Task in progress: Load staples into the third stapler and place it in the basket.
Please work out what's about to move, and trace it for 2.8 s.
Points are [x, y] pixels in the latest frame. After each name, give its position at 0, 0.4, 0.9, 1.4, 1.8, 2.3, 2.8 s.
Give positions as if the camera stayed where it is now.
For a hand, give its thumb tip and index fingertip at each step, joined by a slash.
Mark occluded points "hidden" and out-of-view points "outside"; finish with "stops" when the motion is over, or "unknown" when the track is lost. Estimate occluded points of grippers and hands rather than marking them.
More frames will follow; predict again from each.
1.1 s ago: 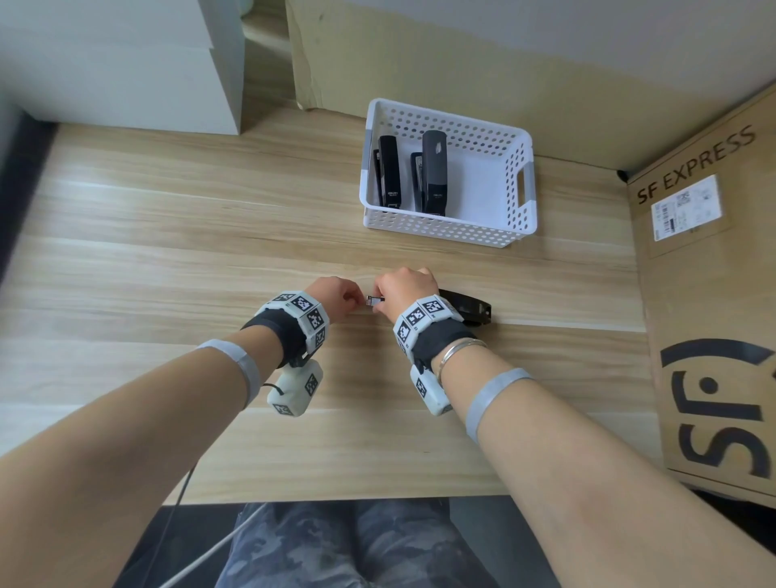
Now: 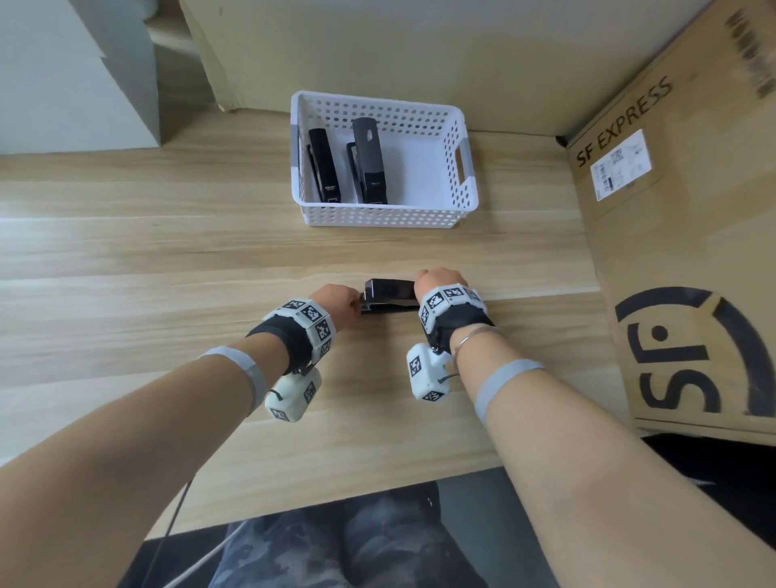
black stapler: [400, 296] [395, 297] [385, 303] [394, 258] [413, 145] [413, 150] [408, 166]
left hand: [348, 307]/[352, 314] [348, 306]/[352, 314] [326, 224]/[345, 217] [310, 183]/[315, 179] [297, 156]/[305, 142] [294, 149]/[300, 131] [288, 149]/[302, 125]
right hand: [438, 283]/[435, 288] [433, 281]/[427, 293] [405, 304]/[374, 291] [399, 264]/[396, 252] [409, 137]/[417, 135] [409, 148]/[426, 147] [393, 150]/[426, 148]

